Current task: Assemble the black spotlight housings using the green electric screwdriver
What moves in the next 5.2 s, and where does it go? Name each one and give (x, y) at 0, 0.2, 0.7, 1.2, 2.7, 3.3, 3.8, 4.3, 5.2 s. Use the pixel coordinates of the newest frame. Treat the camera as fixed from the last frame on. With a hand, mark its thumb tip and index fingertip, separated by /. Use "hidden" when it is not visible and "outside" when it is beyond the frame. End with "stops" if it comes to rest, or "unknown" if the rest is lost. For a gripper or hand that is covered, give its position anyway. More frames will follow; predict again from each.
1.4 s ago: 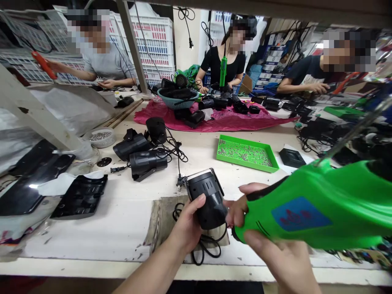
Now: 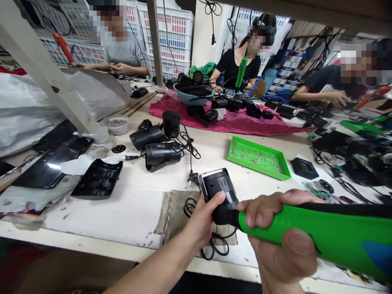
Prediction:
green electric screwdriver: (315, 233) (319, 235) (347, 261) (332, 243) (207, 117) (207, 117) (207, 117) (207, 117) (241, 131)
black spotlight housing with cord: (220, 197) (221, 197) (224, 199) (223, 198) (179, 223) (202, 206) (204, 209) (204, 211) (196, 202)
left hand: (225, 192)/(224, 192) (225, 192)/(223, 190) (226, 194)/(224, 190) (228, 195)/(226, 192) (154, 212)/(180, 203) (176, 187)/(208, 189) (180, 187)/(201, 184) (205, 203)/(201, 191) (190, 192)/(195, 192)
right hand: (300, 229)/(293, 203) (309, 231)/(301, 196) unknown

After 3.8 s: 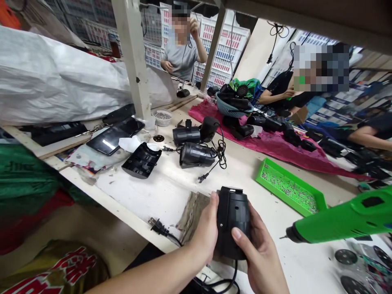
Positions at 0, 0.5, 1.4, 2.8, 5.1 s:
green electric screwdriver: (343, 219) (343, 219) (300, 158) outside outside
black spotlight housing with cord: (233, 223) (234, 226) (223, 213) (241, 211) (233, 218)
left hand: (215, 192)/(233, 197) (240, 219)/(232, 203) (219, 200)/(223, 202) (249, 199)/(239, 196) (232, 203)/(229, 199)
right hand: (235, 225)/(244, 202) (312, 226)/(350, 213) (282, 177)/(305, 159) (332, 225)/(329, 208) outside

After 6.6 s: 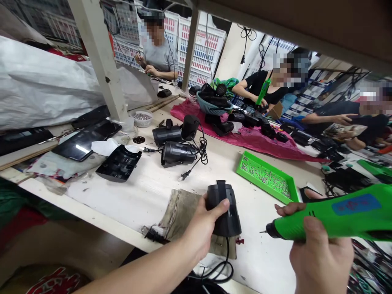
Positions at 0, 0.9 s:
green electric screwdriver: (334, 217) (223, 128)
black spotlight housing with cord: (223, 209) (223, 219)
left hand: (229, 199)/(218, 193) (213, 196)/(217, 195)

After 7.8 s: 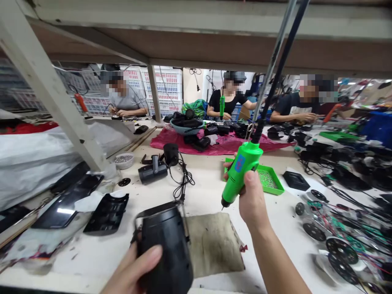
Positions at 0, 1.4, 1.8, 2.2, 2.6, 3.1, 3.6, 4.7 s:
green electric screwdriver: (240, 173) (289, 212) (269, 209) (267, 208) (295, 206) (284, 206) (261, 213) (213, 206)
black spotlight housing with cord: (164, 249) (197, 247) (203, 237) (203, 236) (201, 237) (200, 236) (204, 235) (204, 236)
left hand: (168, 242)/(167, 227) (199, 239)/(196, 225) (208, 229)/(200, 216) (207, 228)/(198, 216) (205, 227)/(197, 217) (201, 224)/(196, 217) (210, 229)/(201, 215) (210, 231)/(200, 217)
right hand: (253, 173)/(237, 164) (322, 226)/(267, 185) (274, 226)/(247, 192) (277, 223)/(250, 195) (319, 225)/(270, 183) (319, 228)/(264, 183) (279, 220)/(246, 190) (236, 218)/(211, 190)

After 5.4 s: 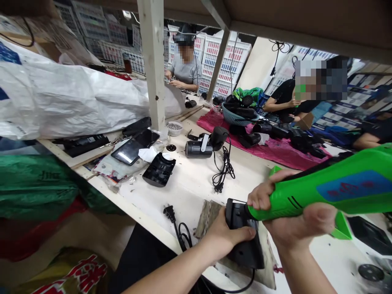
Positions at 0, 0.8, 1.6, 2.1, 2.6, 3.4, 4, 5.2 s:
green electric screwdriver: (322, 188) (370, 247) (359, 229) outside (347, 288) outside outside outside
black spotlight housing with cord: (244, 234) (243, 233) (244, 234) (239, 224) (241, 225) (235, 223) (237, 219) (240, 222)
left hand: (254, 233)/(239, 213) (254, 231)/(242, 213) (254, 232)/(241, 212) (248, 219)/(236, 208) (252, 218)/(237, 204) (240, 213)/(233, 207) (242, 209)/(239, 210) (248, 214)/(237, 208)
right hand: (344, 223)/(276, 182) outside/(348, 207) outside/(329, 199) outside (367, 276)/(340, 262) outside outside/(361, 246) outside/(359, 240)

